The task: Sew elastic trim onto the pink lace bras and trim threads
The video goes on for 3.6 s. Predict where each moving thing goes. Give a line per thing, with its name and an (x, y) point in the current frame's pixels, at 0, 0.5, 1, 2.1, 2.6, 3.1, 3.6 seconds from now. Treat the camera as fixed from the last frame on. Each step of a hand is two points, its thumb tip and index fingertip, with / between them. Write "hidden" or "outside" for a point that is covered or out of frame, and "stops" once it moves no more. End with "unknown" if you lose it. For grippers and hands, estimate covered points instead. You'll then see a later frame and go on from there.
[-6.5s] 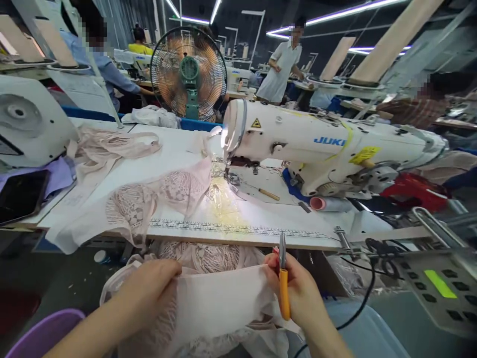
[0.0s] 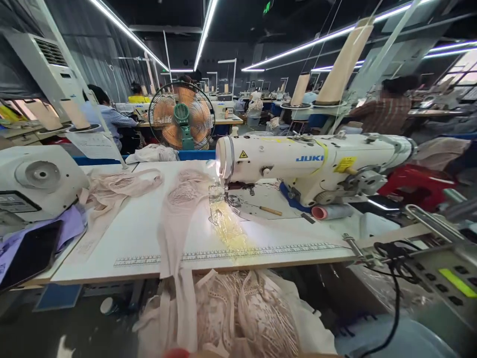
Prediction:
scissors with red and orange handles: hidden (162, 350) (201, 278) (188, 279) (190, 285) (190, 284) (240, 314)
pink lace bra: hidden outside (205, 343) (216, 331) (215, 335) (215, 335) (210, 328)

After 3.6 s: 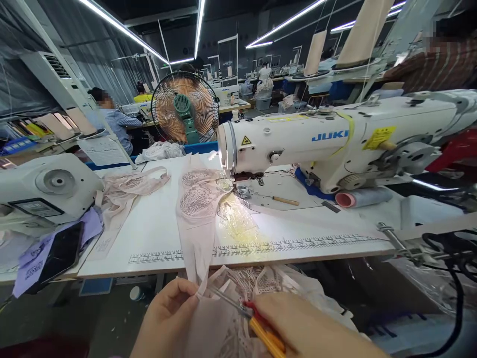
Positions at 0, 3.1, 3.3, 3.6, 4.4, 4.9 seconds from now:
scissors with red and orange handles: (251, 315) hidden (376, 335) (383, 341) (387, 346) (360, 330)
pink lace bra: (216, 331) outside outside outside outside (260, 347)
left hand: (202, 293)/(198, 299) outside (212, 318)/(208, 331) (220, 322)/(230, 322) (222, 324)/(233, 335) unknown

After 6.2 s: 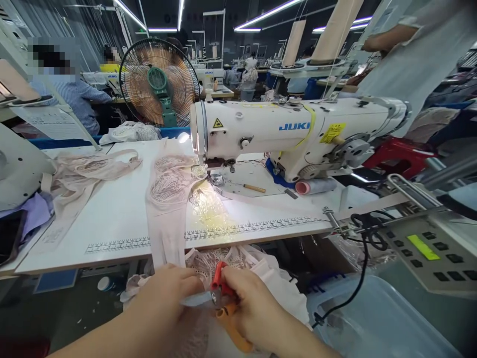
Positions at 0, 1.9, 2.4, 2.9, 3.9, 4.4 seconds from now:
scissors with red and orange handles: (220, 299) hidden (235, 297) (233, 302) (207, 271) (204, 260)
pink lace bra: (200, 333) (147, 339) (166, 334) (179, 321) (187, 301) (186, 305)
left hand: (194, 301)/(200, 312) (147, 295)/(148, 294) (145, 282)/(153, 294) (153, 272)/(155, 285) (171, 293)/(181, 283) (182, 279)/(173, 300)

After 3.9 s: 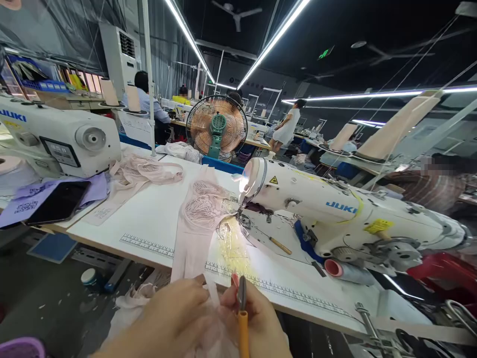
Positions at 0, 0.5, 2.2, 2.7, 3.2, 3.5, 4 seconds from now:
scissors with red and orange handles: (241, 310) (242, 297) hidden hidden (238, 323) (229, 325) (237, 352)
pink lace bra: (214, 333) (216, 337) (204, 338) (205, 333) (207, 328) (196, 329) (191, 343)
left hand: (199, 316)/(207, 310) (215, 306)/(202, 325) (220, 321)/(210, 321) (220, 314)/(202, 315) (212, 298)/(195, 309) (204, 299)/(191, 311) (188, 288)/(179, 289)
right hand: (217, 305)/(229, 309) (216, 297)/(226, 298) unknown

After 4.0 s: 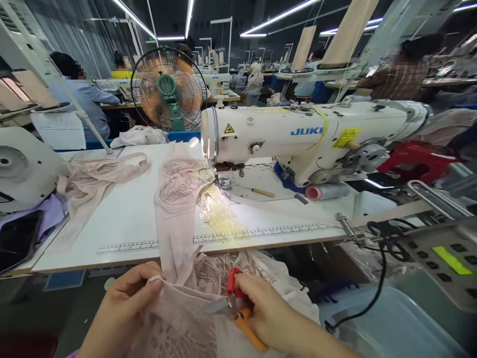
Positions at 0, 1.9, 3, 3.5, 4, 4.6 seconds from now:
scissors with red and orange handles: (234, 305) (240, 317) (239, 328) (242, 315) (239, 297) (239, 305)
pink lace bra: (183, 323) (179, 337) (184, 344) (191, 330) (185, 318) (188, 319)
right hand: (240, 320)/(241, 309) (247, 344)/(242, 326) (241, 343)/(246, 335) (229, 333)/(250, 323) (220, 314)/(241, 320) (226, 323)/(239, 316)

